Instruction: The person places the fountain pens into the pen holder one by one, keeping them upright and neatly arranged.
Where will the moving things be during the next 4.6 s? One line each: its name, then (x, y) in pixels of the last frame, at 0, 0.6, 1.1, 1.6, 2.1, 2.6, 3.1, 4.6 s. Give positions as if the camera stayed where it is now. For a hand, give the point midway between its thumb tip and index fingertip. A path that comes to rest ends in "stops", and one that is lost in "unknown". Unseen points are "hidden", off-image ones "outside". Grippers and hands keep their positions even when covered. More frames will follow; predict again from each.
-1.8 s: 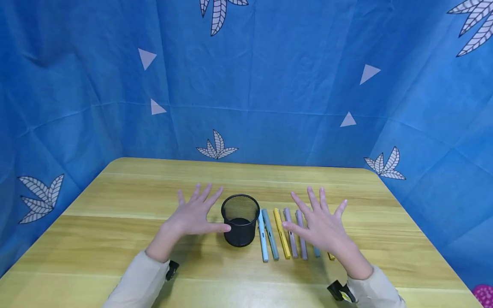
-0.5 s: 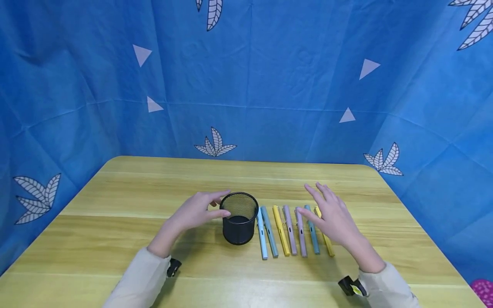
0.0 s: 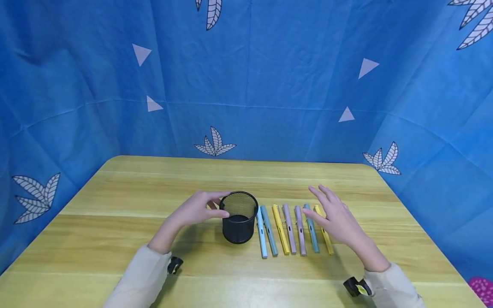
right hand: (308, 198) (310, 200) (313, 202) (315, 204) (319, 207) (318, 209) (318, 211) (316, 213)

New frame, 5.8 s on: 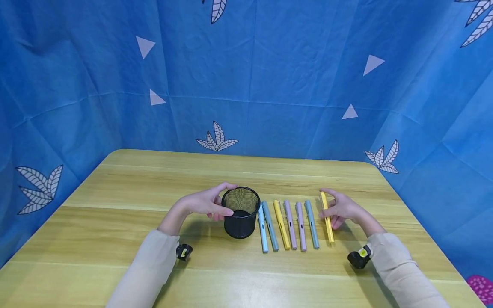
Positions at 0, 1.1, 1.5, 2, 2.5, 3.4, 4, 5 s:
yellow fountain pen: (327, 217) (306, 196) (297, 192) (288, 189) (279, 186) (269, 183) (258, 189) (248, 201)
right hand: (320, 200) (306, 178) (300, 174) (293, 170) (285, 166) (276, 163) (263, 168) (251, 180)

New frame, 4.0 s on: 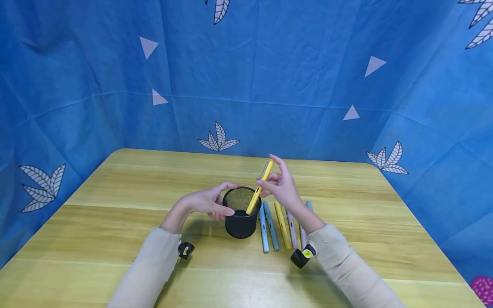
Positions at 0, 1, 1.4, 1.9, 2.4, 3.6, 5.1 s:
yellow fountain pen: (260, 187) (250, 200) (249, 205) (246, 209) stops
right hand: (265, 167) (253, 179) (252, 182) (253, 184) (253, 182) (264, 187) (288, 196)

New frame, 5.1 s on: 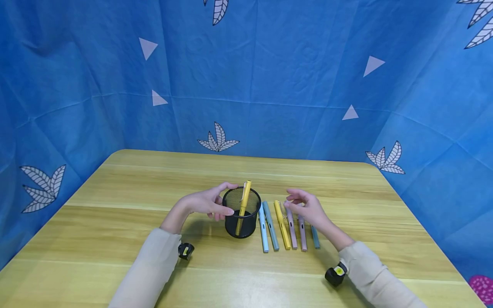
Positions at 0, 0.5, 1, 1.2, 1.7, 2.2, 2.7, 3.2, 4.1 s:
right hand: (287, 196) (296, 196) (304, 196) (306, 194) (310, 196) (311, 201) (309, 205) (308, 207) (307, 210)

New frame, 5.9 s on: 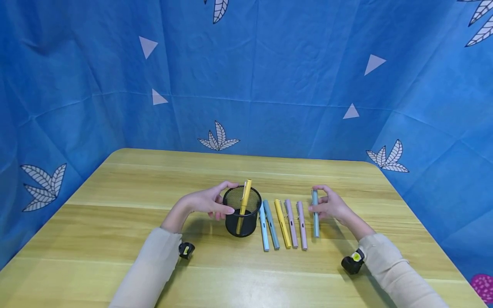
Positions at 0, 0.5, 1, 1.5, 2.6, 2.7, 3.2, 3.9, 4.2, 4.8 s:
grey-blue fountain pen: (316, 213) (314, 209) (308, 204) (302, 197) (286, 185) (284, 184) (275, 183) (264, 187) (261, 190) (253, 200)
right hand: (311, 197) (309, 192) (306, 186) (305, 180) (294, 171) (293, 171) (285, 168) (273, 172) (268, 176) (258, 184)

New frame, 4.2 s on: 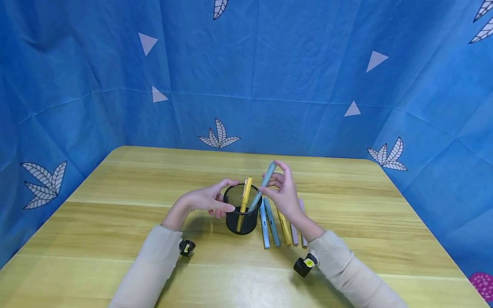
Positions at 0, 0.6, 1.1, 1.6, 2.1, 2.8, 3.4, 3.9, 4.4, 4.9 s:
grey-blue fountain pen: (262, 187) (253, 198) (249, 204) stops
right hand: (268, 173) (258, 182) (256, 187) (258, 185) (263, 185) (275, 188) (284, 192) (295, 195) (300, 197) (302, 199)

